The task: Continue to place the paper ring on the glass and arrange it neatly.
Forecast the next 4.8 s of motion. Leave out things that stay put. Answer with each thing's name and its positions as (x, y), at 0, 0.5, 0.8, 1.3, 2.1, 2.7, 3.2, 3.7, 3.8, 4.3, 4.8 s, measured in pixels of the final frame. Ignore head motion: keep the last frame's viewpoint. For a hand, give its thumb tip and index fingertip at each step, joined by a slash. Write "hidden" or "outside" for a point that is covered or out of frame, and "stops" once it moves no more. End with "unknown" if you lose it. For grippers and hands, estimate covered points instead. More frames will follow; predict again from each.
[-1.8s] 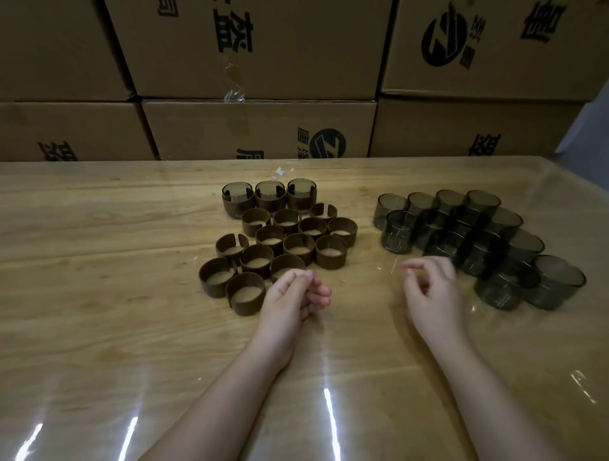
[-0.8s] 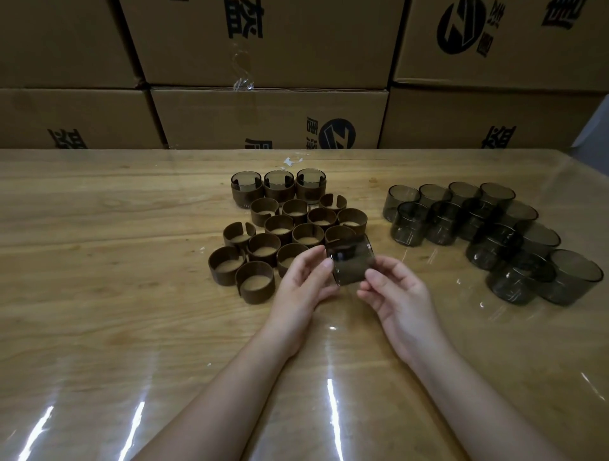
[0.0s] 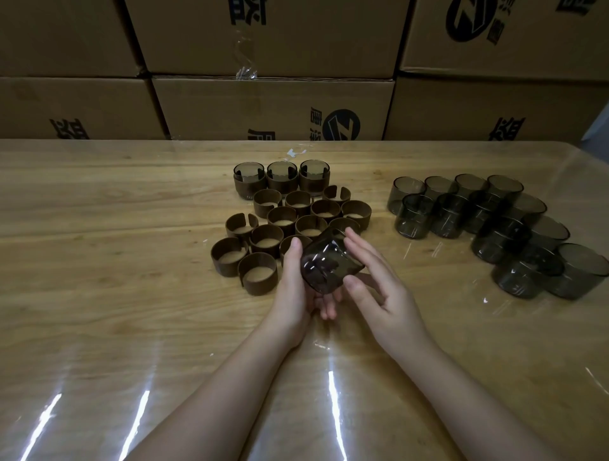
smoky gray glass cup: (330, 261) (334, 252) (330, 243) (356, 259) (329, 260) (347, 275) (326, 253) (340, 256) (344, 261) (350, 282) (340, 278)
left hand: (297, 235)/(348, 279) (324, 239)/(326, 241) (336, 258)/(311, 224) (365, 280)/(351, 231) (308, 239)/(330, 251) (337, 255)/(347, 249) (307, 234)/(325, 235) (349, 268)/(332, 237) (354, 271)/(338, 241) (337, 267)/(345, 259) (314, 251)/(336, 248)
right hand: (345, 274)/(342, 238) (347, 277)/(352, 238) (346, 277)/(354, 233) (362, 264)/(367, 224) (351, 273)/(337, 264) (375, 256)/(346, 256) (361, 265)/(339, 245) (349, 274)/(343, 235) (352, 270)/(343, 233) (340, 283)/(348, 236) (321, 301)/(332, 250)

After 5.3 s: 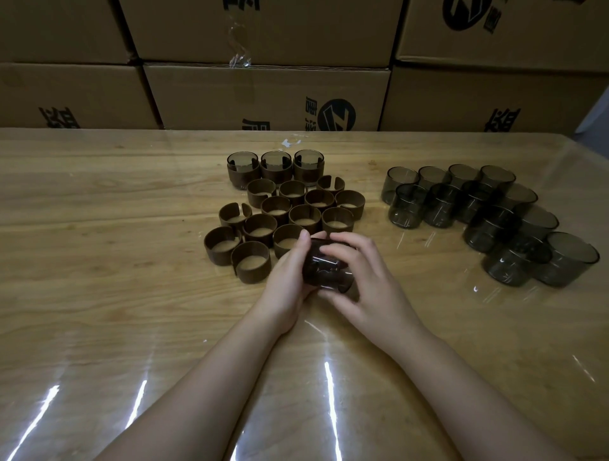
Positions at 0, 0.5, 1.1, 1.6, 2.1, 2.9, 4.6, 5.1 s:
smoky gray glass cup: (329, 265) (346, 269) (341, 254) (343, 260) (342, 259) (355, 275) hidden hidden
left hand: (312, 229)/(332, 234) (336, 248)/(341, 225) (360, 272)/(346, 239) (362, 274)/(339, 223) (346, 264)/(340, 235) (377, 293)/(351, 248) unknown
right hand: (320, 291)/(320, 245) (349, 254)/(348, 257) (326, 276)/(361, 224) (317, 285)/(342, 235) (327, 275)/(351, 221) (372, 247)/(337, 256) unknown

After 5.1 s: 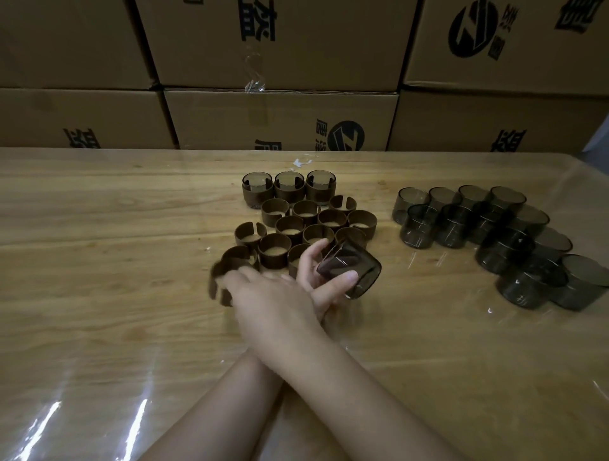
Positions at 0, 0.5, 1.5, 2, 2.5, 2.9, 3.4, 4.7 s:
smoky gray glass cup: hidden (345, 268) (348, 278) (348, 278) (349, 281) (350, 282) (335, 271) (337, 273)
brown paper ring: hidden (407, 244) (381, 285) (372, 280) (371, 282) (371, 282) (335, 266) (338, 268)

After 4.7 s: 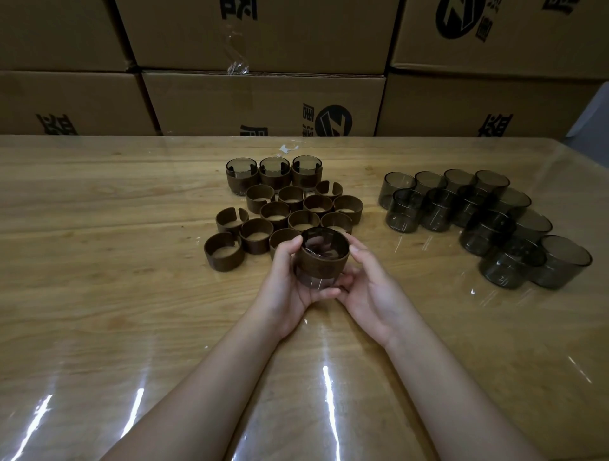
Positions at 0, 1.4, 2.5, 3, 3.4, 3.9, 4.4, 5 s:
smoky gray glass cup: (321, 258) (334, 266) (329, 250) (330, 252) (331, 251) (330, 251) (338, 252) (338, 251)
brown paper ring: (323, 253) (325, 266) (330, 249) (330, 251) (331, 251) (330, 249) (338, 250) (338, 251)
left hand: (303, 237)/(336, 243) (311, 235)/(325, 240) (314, 237)/(319, 224) (315, 241)/(321, 230) (316, 242)/(322, 232) (317, 242)/(317, 221) (352, 266)/(316, 225) (348, 266)/(317, 225)
right hand: (345, 248)/(333, 233) (328, 263)/(328, 224) (344, 245)/(335, 224) (344, 246)/(334, 226) (346, 244)/(334, 226) (346, 244)/(337, 223) (358, 239)/(337, 232) (357, 237)/(337, 230)

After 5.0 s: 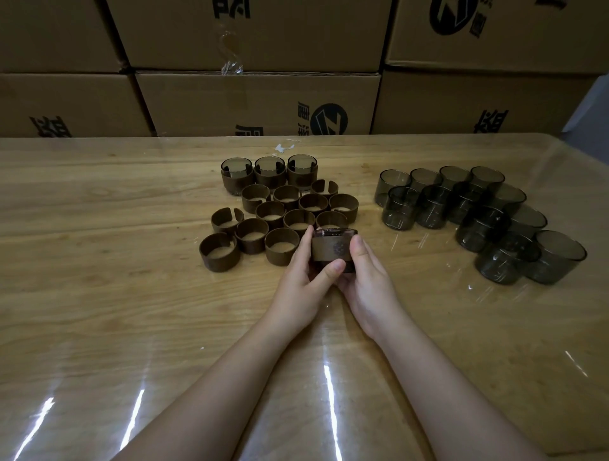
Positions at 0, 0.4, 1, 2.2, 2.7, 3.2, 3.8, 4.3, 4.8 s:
smoky gray glass cup: (334, 250) (331, 243) (318, 234) (347, 153) (334, 169) stops
brown paper ring: (334, 249) (331, 242) (318, 234) (345, 157) (334, 174) stops
left hand: (343, 265)/(312, 224) (335, 257)/(310, 216) (317, 248)/(298, 224) (318, 261)/(330, 246) (319, 268)/(331, 250) (321, 264)/(332, 251) (311, 256)/(325, 249) (309, 249)/(324, 250) (310, 249)/(324, 250)
right hand: (352, 235)/(332, 229) (350, 240)/(338, 220) (331, 249)/(339, 226) (335, 156)/(354, 128) (328, 173)/(337, 148) (332, 179)/(339, 149) (356, 155)/(348, 145) (393, 234)/(387, 222) (401, 235)/(394, 218)

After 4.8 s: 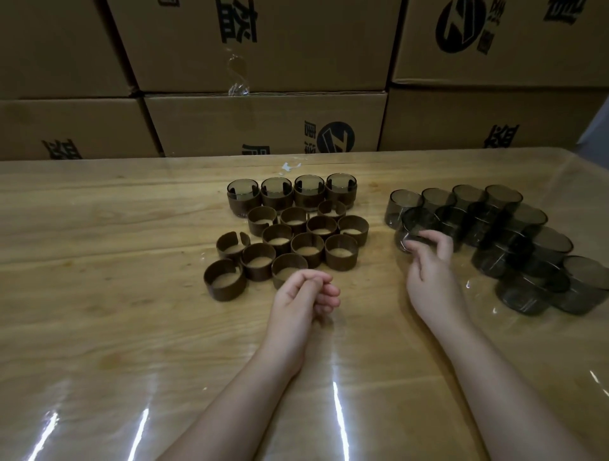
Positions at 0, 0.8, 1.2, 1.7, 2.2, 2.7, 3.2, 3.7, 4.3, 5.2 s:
smoky gray glass cup: (415, 231) (322, 271) (311, 280) (308, 281) (309, 270) (323, 266) (323, 284) (311, 272) (334, 271) (318, 289)
left hand: (318, 278)/(334, 280) (324, 264)/(326, 265) (279, 253)/(330, 289) (279, 252)/(331, 277) (300, 256)/(318, 259) (330, 281)/(304, 243) (303, 262)/(330, 277) (288, 261)/(321, 264) (346, 292)/(323, 250) (321, 279)/(323, 262)
right hand: (414, 260)/(406, 241) (349, 281)/(332, 295) (330, 297)/(337, 254) (330, 290)/(323, 259) (331, 287)/(328, 257) (355, 273)/(338, 268) (353, 269)/(327, 259) (334, 286)/(333, 246) (348, 273)/(340, 251) (330, 278)/(322, 259)

